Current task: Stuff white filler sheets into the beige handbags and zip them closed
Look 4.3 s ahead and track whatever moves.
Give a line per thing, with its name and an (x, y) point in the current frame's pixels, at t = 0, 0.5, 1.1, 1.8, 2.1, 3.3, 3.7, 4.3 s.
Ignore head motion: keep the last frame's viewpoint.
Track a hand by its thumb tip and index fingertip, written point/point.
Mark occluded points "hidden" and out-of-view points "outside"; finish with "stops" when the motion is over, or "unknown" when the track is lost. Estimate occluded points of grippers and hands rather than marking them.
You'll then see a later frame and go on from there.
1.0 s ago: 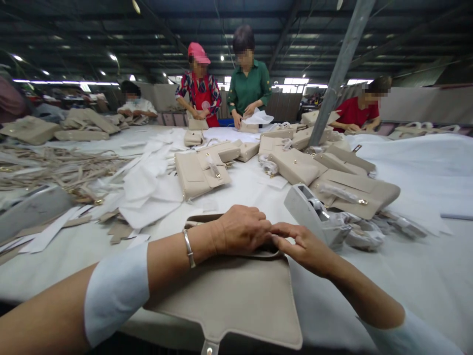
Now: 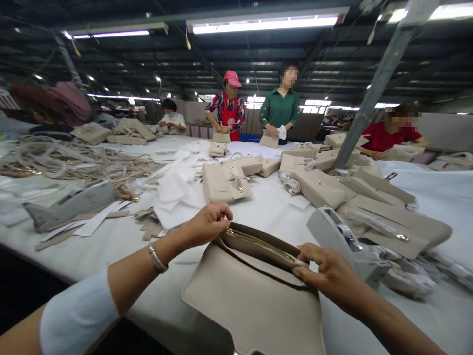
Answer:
beige handbag: (255, 286) (253, 288) (253, 272) (253, 226) (254, 233) (258, 265) stops
white filler sheet: (171, 186) (171, 186) (171, 186) (171, 186) (168, 191) (239, 211) (241, 216) (242, 219)
left hand: (227, 223)/(230, 222) (250, 247)/(257, 246) (246, 248)/(247, 254) (250, 248)/(251, 238) (224, 223)/(232, 231) (228, 216)/(234, 202) (229, 212)/(230, 202) (232, 214)/(229, 212)
right hand: (299, 267)/(303, 274) (297, 264)/(293, 261) (286, 266)/(277, 258) (201, 189)/(204, 191) (173, 193)/(178, 189) (238, 212)/(243, 218) (241, 207)/(243, 214) (250, 214)/(250, 189)

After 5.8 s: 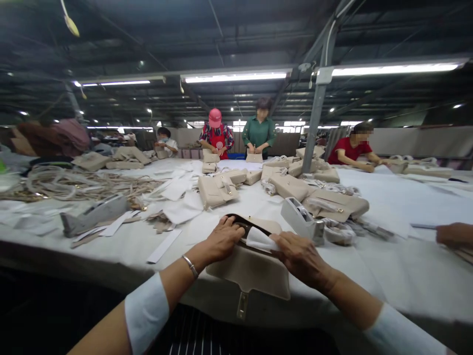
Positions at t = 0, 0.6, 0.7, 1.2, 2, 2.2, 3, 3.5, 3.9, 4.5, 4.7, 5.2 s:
beige handbag: (253, 254) (249, 246) (245, 243) (237, 225) (243, 225) (243, 224) (230, 228) (234, 233) (244, 242) (244, 236) (245, 237) (241, 243)
white filler sheet: (261, 240) (240, 218) (239, 214) hidden hidden hidden hidden (236, 210) (234, 212) (227, 207) (229, 208) (235, 210)
left hand: (233, 237)/(241, 239) (233, 225)/(236, 225) (233, 226)/(234, 227) (235, 233)/(236, 228) (236, 224)/(233, 223) (238, 220)/(236, 221) (232, 215)/(233, 213) (233, 212)/(236, 212) (226, 214)/(234, 212) (222, 210)/(221, 213) stops
right hand: (274, 250)/(271, 240) (257, 219)/(244, 221) (256, 217)/(242, 221) (249, 220)/(244, 222) (247, 221)/(244, 223) unknown

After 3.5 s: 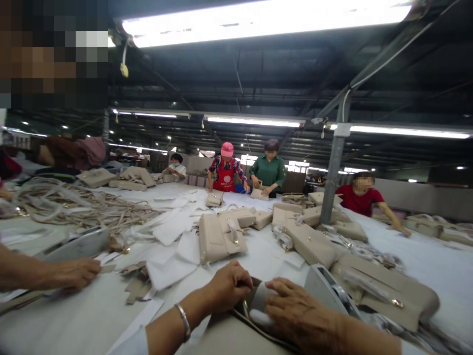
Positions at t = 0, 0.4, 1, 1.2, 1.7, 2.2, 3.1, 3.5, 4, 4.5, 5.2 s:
beige handbag: (244, 330) outside (259, 336) (259, 336) outside outside outside (256, 338) (235, 334) outside (269, 352)
white filler sheet: (260, 304) (255, 305) (243, 290) (246, 292) (253, 299) (274, 305) (276, 313) (280, 305) (279, 319) (283, 313) (282, 314)
left hand: (246, 287)/(250, 286) (235, 290)/(248, 288) (229, 279)/(227, 285) (230, 278)/(232, 282) (229, 279)/(231, 282) (269, 300)/(263, 303) (260, 322)/(267, 325) (262, 338)/(267, 330) (263, 331)/(268, 332) (272, 316)/(279, 321) (274, 316)/(274, 319)
right hand: (274, 315)/(272, 318) (266, 302)/(268, 308) (248, 290)/(249, 293) (246, 285)/(250, 290) (250, 282)/(249, 285) (285, 327)/(287, 300) (294, 312)/(277, 293) (290, 303)/(281, 292) (291, 306)/(275, 295) (292, 301)/(283, 289) (291, 300)/(280, 284)

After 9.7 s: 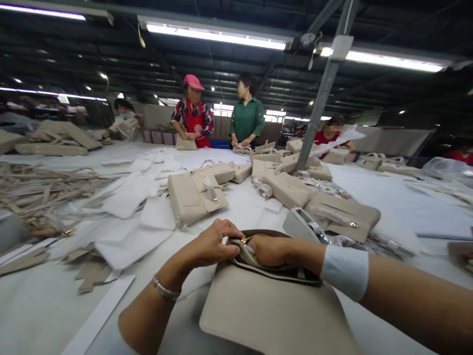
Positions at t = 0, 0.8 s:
right hand: (249, 261)/(251, 265) (262, 255)/(258, 259)

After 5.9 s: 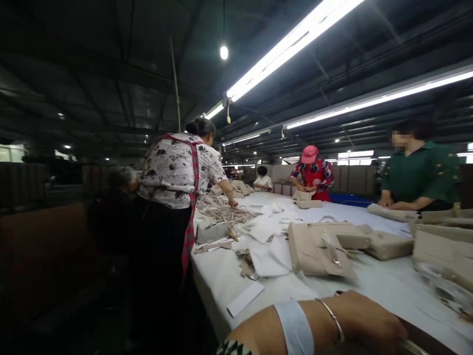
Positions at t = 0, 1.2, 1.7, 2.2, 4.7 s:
beige handbag: (410, 342) outside outside outside hidden
left hand: (390, 350)/(390, 347) outside outside outside (323, 279)/(323, 284)
right hand: (347, 286)/(338, 290) outside outside outside (455, 258)/(453, 262)

